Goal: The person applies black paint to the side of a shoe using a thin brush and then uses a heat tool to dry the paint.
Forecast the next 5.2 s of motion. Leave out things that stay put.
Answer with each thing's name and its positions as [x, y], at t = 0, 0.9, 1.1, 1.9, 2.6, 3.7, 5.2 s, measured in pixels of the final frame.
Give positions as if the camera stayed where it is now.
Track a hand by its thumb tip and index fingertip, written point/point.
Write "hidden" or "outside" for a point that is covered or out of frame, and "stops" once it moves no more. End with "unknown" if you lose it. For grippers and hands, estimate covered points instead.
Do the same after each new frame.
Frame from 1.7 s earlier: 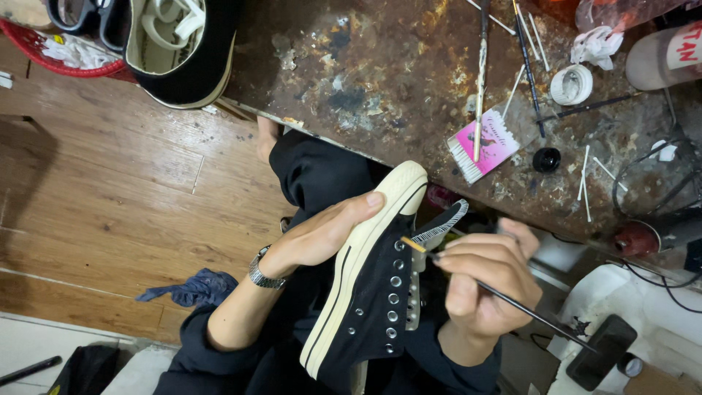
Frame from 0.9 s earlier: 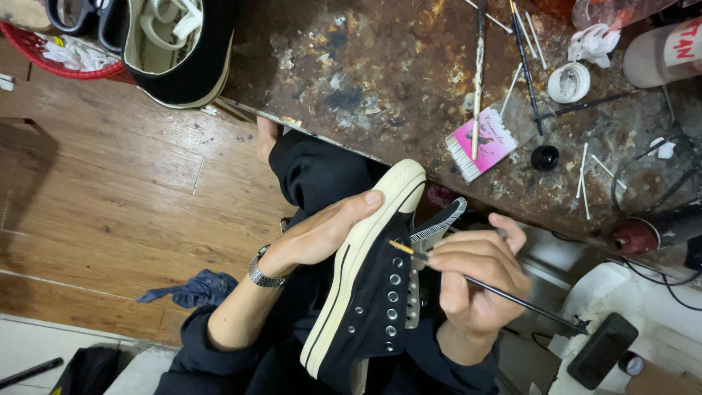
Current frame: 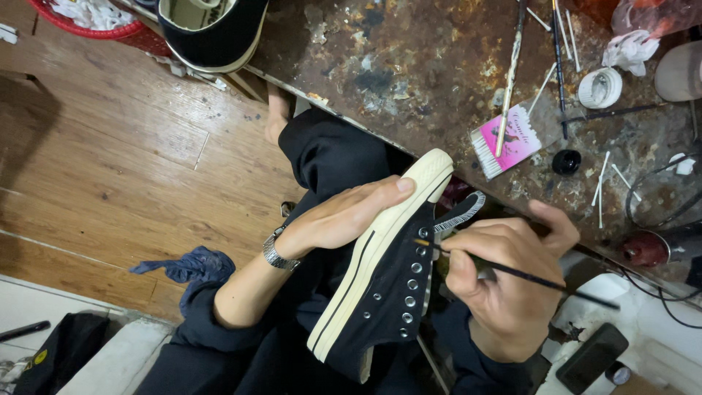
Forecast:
thin black paintbrush with gold ferrule: [516, 273] [517, 284] [520, 281] [526, 275] [522, 279] [546, 302] [629, 196]
left hand: [408, 180]/[414, 214] [402, 177]/[419, 211] [403, 178]/[413, 216] [404, 179]/[414, 219] [405, 178]/[421, 210] [400, 182]/[416, 208] [448, 211]/[427, 234]
right hand: [454, 247]/[445, 249] [481, 258]/[462, 248] [482, 256]/[462, 248] [498, 253]/[474, 246] [477, 252]/[456, 252] [501, 292]/[487, 278] [617, 183]/[609, 180]

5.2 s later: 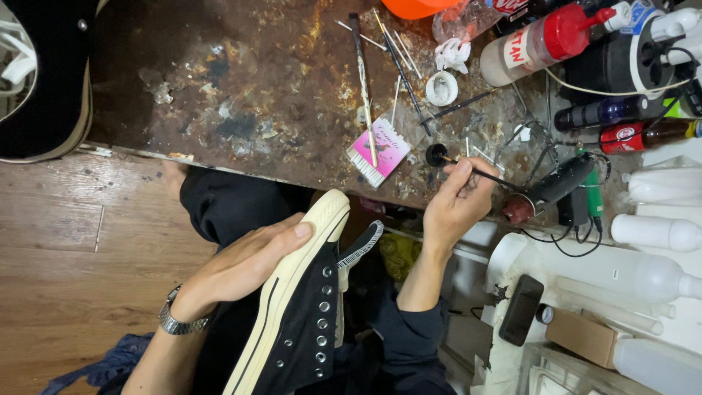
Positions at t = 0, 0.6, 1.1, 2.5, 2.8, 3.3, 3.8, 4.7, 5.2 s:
black canvas sneaker with cream sole: [294, 305] [264, 323] [256, 328] [258, 329] [258, 329] [258, 328] [267, 326] [266, 320] [169, 380]
thin black paintbrush with gold ferrule: [483, 173] [412, 326] [388, 343] [371, 363] [374, 359] [393, 327] [391, 341] [500, 307] [569, 365]
left hand: [331, 232]/[331, 255] [293, 228]/[293, 267] [284, 232]/[279, 272] [284, 232]/[276, 272] [284, 232]/[275, 271] [285, 232]/[268, 268] [282, 233]/[308, 263] [166, 238]/[212, 208] outside
right hand: [471, 165]/[466, 163] [373, 321]/[381, 306] [344, 331]/[347, 314] [327, 349]/[327, 331] [333, 346]/[329, 333] [342, 331]/[350, 299] [338, 328]/[339, 313] [487, 296]/[486, 282] [578, 342]/[572, 316]

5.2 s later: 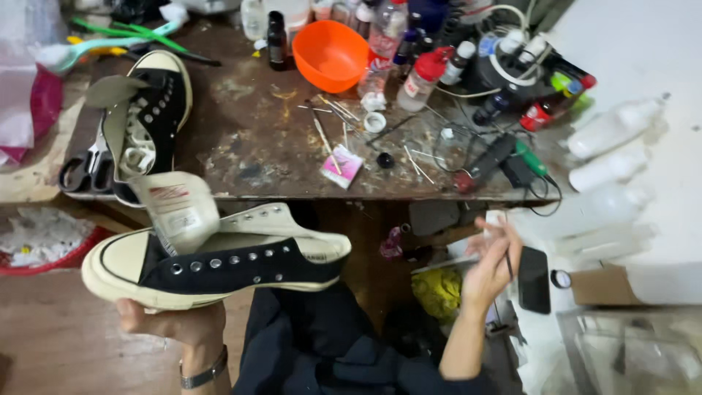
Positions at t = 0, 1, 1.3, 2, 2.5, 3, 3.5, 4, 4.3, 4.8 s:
black canvas sneaker with cream sole: [217, 261] [249, 236] [236, 230] [244, 210] [245, 195] [249, 176] stops
thin black paintbrush with gold ferrule: [508, 259] [511, 148] [504, 156] [479, 180] [442, 216] [421, 222] [419, 222] [438, 220] stops
black heat gun with red nozzle: [487, 162] [487, 162] [492, 170] [430, 213] [377, 199] [368, 200] [365, 195] [380, 199] [369, 200] [380, 202]
left hand: [119, 304]/[127, 228] [201, 299]/[187, 254] [219, 299]/[185, 247] [262, 261]/[247, 256] [276, 252]/[227, 243] [276, 239]/[218, 224] [231, 271]/[192, 260] [245, 263]/[246, 261] [261, 245]/[261, 248] [263, 252]/[262, 254]
right hand: [503, 237]/[495, 223] [493, 140]/[516, 149] [501, 144]/[511, 147] [491, 225]/[501, 197] [424, 221]/[445, 202] [405, 222]/[414, 202] [410, 222]/[415, 202] [420, 225]/[432, 203] [413, 222]/[429, 198] [412, 227]/[427, 201]

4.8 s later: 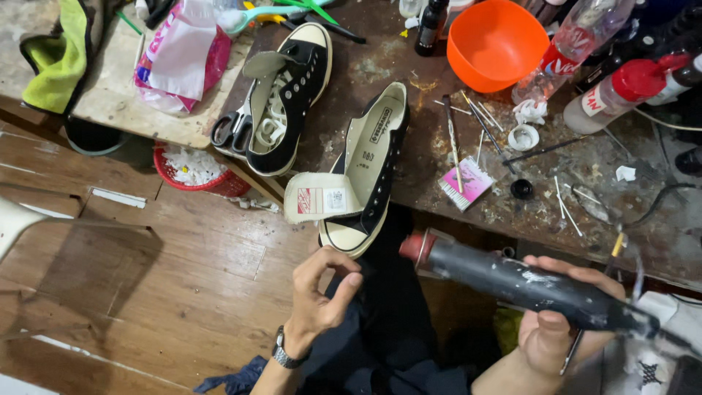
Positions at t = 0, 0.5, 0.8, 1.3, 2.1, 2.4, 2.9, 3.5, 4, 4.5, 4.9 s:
black canvas sneaker with cream sole: [366, 172] [366, 172] [366, 172] [365, 171] [353, 171] [354, 180] stops
thin black paintbrush with gold ferrule: [591, 305] [587, 298] [584, 293] [585, 294] [575, 284] [577, 291] [574, 294] [579, 301] [574, 299] [570, 296] [586, 302]
black heat gun with red nozzle: [525, 285] [525, 275] [517, 278] [514, 283] [507, 263] [510, 278] [504, 272] [509, 285] [507, 276] [503, 277] [516, 278]
left hand: [357, 270]/[356, 270] [348, 262]/[345, 265] [330, 261]/[317, 249] [373, 252]/[315, 210] [339, 249]/[309, 217] [341, 261]/[312, 229] [343, 262]/[315, 232] [354, 265]/[322, 242] [351, 263]/[321, 246] [348, 262]/[322, 245] [350, 263]/[316, 234]
right hand: [548, 307]/[579, 275] [537, 304]/[570, 270] [537, 303]/[572, 268] [530, 307]/[568, 271] [521, 291]/[558, 255] [521, 303]/[558, 263] [509, 309]/[550, 262] [511, 317]/[553, 269] [507, 314]/[550, 268] [509, 310]/[555, 267] [527, 315]/[570, 273]

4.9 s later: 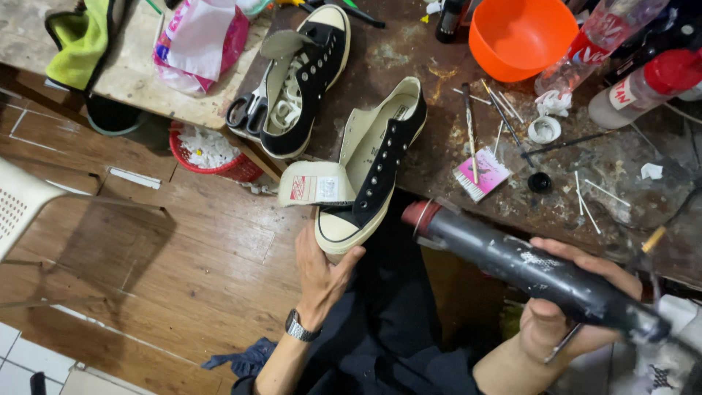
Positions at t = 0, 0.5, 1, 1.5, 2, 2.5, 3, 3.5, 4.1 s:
thin black paintbrush with gold ferrule: [604, 295] [596, 288] [597, 274] [590, 251] [574, 259] [573, 249] [586, 241] [578, 243] [610, 263]
black heat gun with red nozzle: [531, 269] [523, 276] [523, 252] [522, 230] [510, 234] [504, 223] [517, 220] [509, 240] [531, 242]
left hand: [361, 248]/[328, 219] [361, 246]/[331, 221] [362, 247]/[333, 227] [344, 239]/[319, 206] [347, 240]/[324, 208] [349, 243]/[319, 207] [351, 245]/[321, 210] [355, 246]/[328, 221] [370, 253]/[320, 205]
right hand: [540, 305]/[588, 266] [537, 314]/[584, 265] [527, 292]/[576, 248] [532, 257]/[574, 216] [516, 263]/[559, 219] [504, 260]/[552, 218] [524, 252]/[572, 209] [518, 268]/[558, 219] [533, 279]/[590, 232]

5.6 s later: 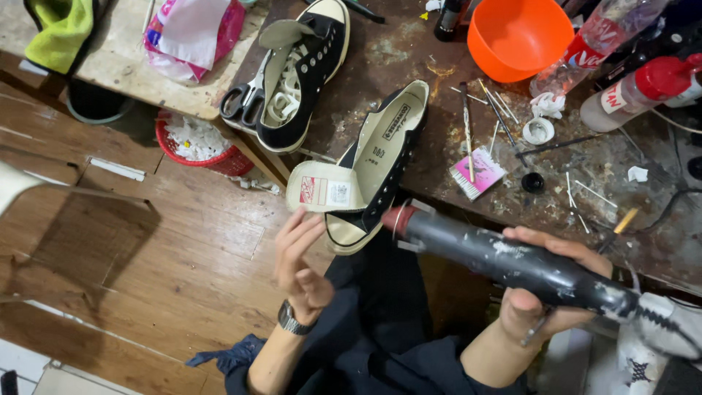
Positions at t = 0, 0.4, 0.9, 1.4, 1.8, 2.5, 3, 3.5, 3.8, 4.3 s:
thin black paintbrush with gold ferrule: [579, 276] [608, 288] [569, 305] [552, 294] [569, 290] [603, 236] [590, 234] [569, 244] [595, 231] [581, 250]
black heat gun with red nozzle: [509, 261] [527, 296] [498, 286] [483, 279] [497, 265] [532, 204] [516, 210] [498, 227] [523, 210] [513, 241]
left hand: [302, 279]/[320, 229] [323, 263]/[355, 198] [334, 257]/[360, 194] [334, 256]/[359, 194] [334, 256]/[360, 193] [340, 251]/[362, 192] [343, 251]/[363, 192] [346, 248]/[366, 191] [343, 251]/[364, 195] [336, 268]/[308, 229]
right hand: [522, 301]/[560, 250] [574, 347]/[587, 280] [517, 324]/[558, 276] [488, 316]/[532, 265] [499, 306]/[549, 262] [541, 238]/[594, 201] [523, 242]/[571, 201] [499, 260]/[545, 214] [537, 236]/[583, 196] [524, 269]/[563, 224]

